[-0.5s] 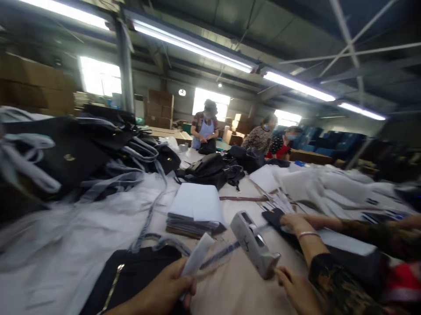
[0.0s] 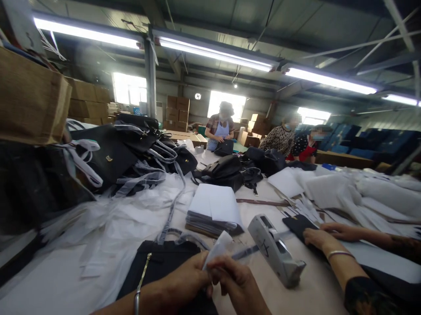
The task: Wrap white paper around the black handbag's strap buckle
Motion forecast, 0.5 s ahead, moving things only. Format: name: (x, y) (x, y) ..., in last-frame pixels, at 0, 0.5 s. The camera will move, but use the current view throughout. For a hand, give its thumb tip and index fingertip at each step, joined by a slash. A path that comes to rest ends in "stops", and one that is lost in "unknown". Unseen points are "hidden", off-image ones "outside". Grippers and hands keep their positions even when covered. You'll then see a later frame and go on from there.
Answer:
left hand: (221, 287)/(227, 280) (211, 298)/(227, 278)

